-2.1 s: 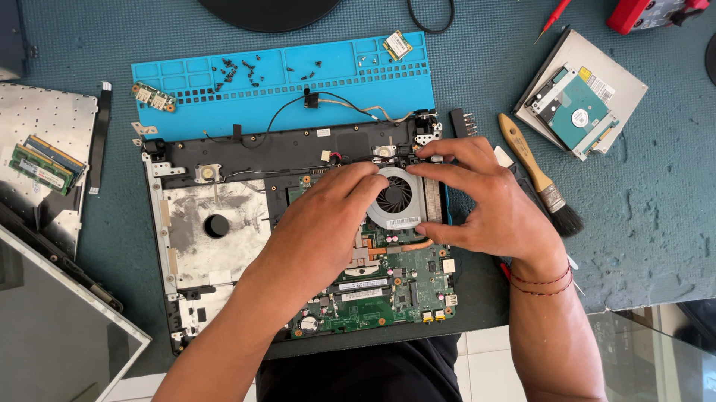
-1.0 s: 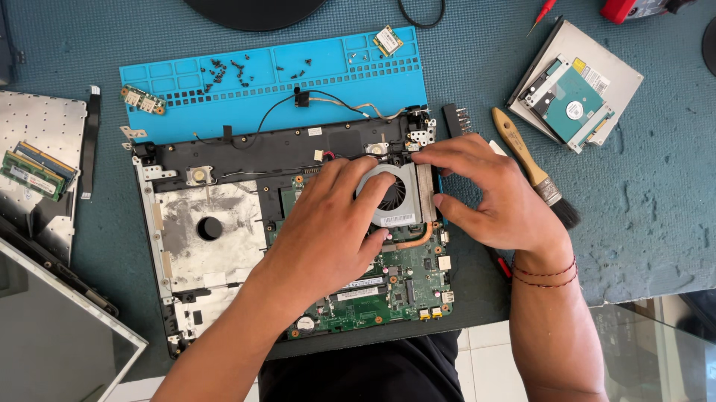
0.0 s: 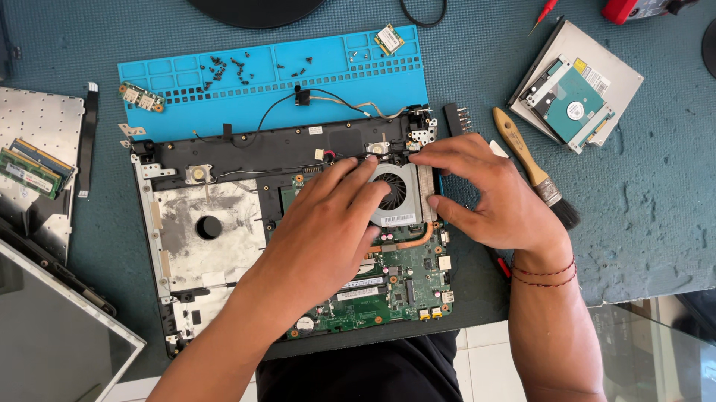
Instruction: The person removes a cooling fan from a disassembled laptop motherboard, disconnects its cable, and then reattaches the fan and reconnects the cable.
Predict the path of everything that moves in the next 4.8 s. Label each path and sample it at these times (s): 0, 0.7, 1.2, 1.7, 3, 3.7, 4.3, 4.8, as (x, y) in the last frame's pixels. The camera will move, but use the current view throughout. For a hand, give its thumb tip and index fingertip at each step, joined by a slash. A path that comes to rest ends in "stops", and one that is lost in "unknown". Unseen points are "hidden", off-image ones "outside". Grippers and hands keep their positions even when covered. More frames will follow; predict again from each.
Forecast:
left hand: (371, 233)/(382, 192) (330, 241)/(363, 211) (326, 241)/(363, 211) (322, 241)/(362, 210) (377, 242)/(371, 206) (382, 230)/(374, 202) (376, 229)/(372, 206) (364, 237)/(371, 204)
right hand: (429, 197)/(414, 157) (426, 196)/(410, 157) (426, 195)/(411, 157) (425, 198)/(412, 158) (431, 193)/(415, 157) (432, 193)/(417, 148) (440, 222)/(421, 161) (444, 205)/(418, 161)

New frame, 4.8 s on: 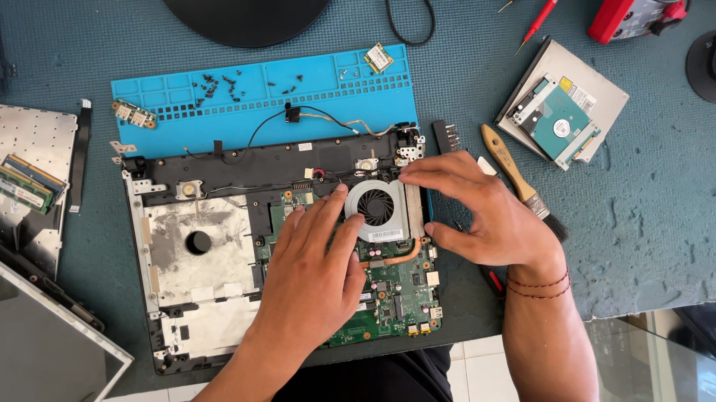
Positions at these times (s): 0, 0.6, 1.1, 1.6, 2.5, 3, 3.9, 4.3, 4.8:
left hand: (352, 253)/(359, 220) (345, 259)/(355, 219) (347, 261)/(355, 218) (343, 259)/(355, 218) (348, 257)/(356, 219) (346, 257)/(354, 219) (250, 283)/(249, 274) (313, 249)/(315, 235) (336, 174)/(340, 173)
right hand: (430, 223)/(404, 180) (401, 240)/(395, 180) (408, 231)/(394, 175) (411, 223)/(397, 168) (422, 206)/(417, 151) (417, 209)/(414, 154) (428, 213)/(424, 199) (390, 220)/(387, 193) (396, 221)/(392, 182)

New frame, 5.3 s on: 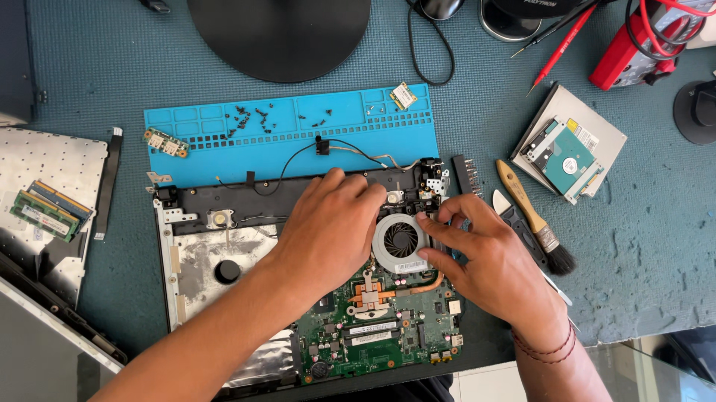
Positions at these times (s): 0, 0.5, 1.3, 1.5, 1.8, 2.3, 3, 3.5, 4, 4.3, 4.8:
left hand: (370, 214)/(367, 217) (367, 221)/(369, 216) (352, 218)/(380, 208) (359, 216)/(378, 215) (354, 224)/(381, 217) (353, 224)/(383, 205) (347, 219)/(372, 212) (363, 217)/(393, 215) (388, 208)/(397, 215) (394, 209)/(401, 213) (394, 211)/(389, 234)
right hand: (424, 253)/(418, 218) (435, 225)/(431, 196) (426, 227)/(422, 208) stops

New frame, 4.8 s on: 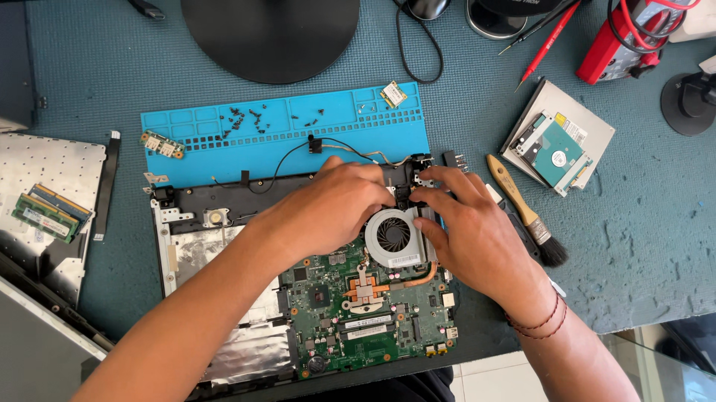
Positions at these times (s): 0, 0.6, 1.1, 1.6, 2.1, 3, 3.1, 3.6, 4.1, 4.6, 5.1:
red and black cable with white plug: hidden hidden hidden hidden hidden (344, 233) (344, 232) (344, 228) (337, 215) hidden hidden
left hand: (386, 204)/(381, 227) (363, 208)/(392, 204) (352, 209)/(372, 217) (354, 216)/(382, 199) (329, 232)/(361, 219) (344, 254)/(361, 219) (345, 255)/(358, 227) (347, 234)/(355, 226) (345, 220)/(349, 211) (338, 220)/(344, 222) (346, 234)/(360, 228)
right hand: (419, 220)/(413, 195) (418, 218)/(413, 196) (419, 218)/(412, 198) (416, 217)/(389, 203) stops

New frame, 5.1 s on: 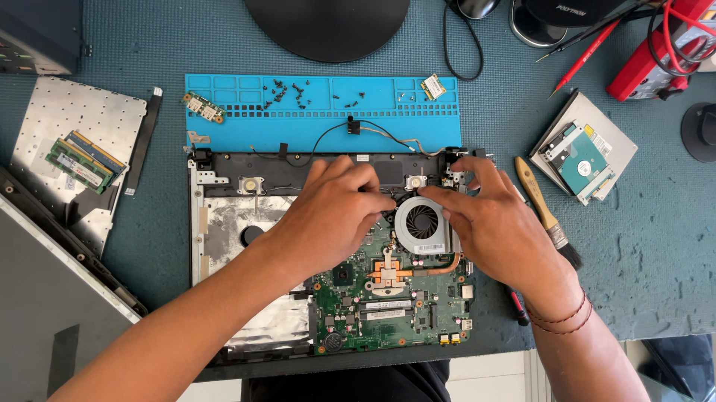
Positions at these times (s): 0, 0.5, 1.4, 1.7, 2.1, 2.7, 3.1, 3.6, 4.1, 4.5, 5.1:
left hand: (380, 216)/(394, 212) (382, 207)/(379, 206) (384, 225)/(391, 198) (365, 228)/(370, 202) (354, 214)/(357, 211) (359, 207)/(360, 215) (354, 209)/(356, 209) (354, 208)/(351, 205) (356, 206)/(352, 201) (359, 206)/(356, 199) (358, 208)/(356, 191)
right hand: (452, 212)/(425, 189) (453, 212)/(422, 194) (450, 212)/(425, 190) (437, 208)/(421, 180) (376, 211)/(368, 207) (377, 214)/(374, 210) (379, 205)/(373, 203) (372, 209)/(368, 204) (372, 207)/(367, 204) (374, 208)/(367, 205) (372, 208)/(373, 204)

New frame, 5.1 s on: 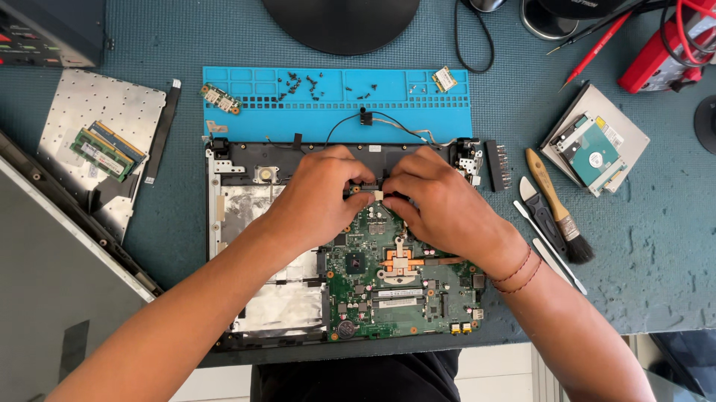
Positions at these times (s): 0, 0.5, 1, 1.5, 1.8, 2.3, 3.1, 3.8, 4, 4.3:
left hand: (371, 197)/(369, 181) (373, 193)/(373, 181) (371, 196)/(372, 181) (400, 203)/(399, 196) (395, 204)/(400, 198) (398, 202)/(402, 202) (391, 207)/(399, 199) (410, 201)/(413, 187) (427, 185)/(427, 178) (439, 182)/(436, 183)
right hand: (386, 197)/(386, 193) (385, 194)/(382, 195) (399, 193)/(393, 174) (473, 182)/(478, 161) (474, 176)/(482, 156) (473, 172)/(486, 150) (432, 252)/(435, 184) (483, 171)/(491, 150) (472, 176)/(473, 164) (473, 179)/(470, 172)

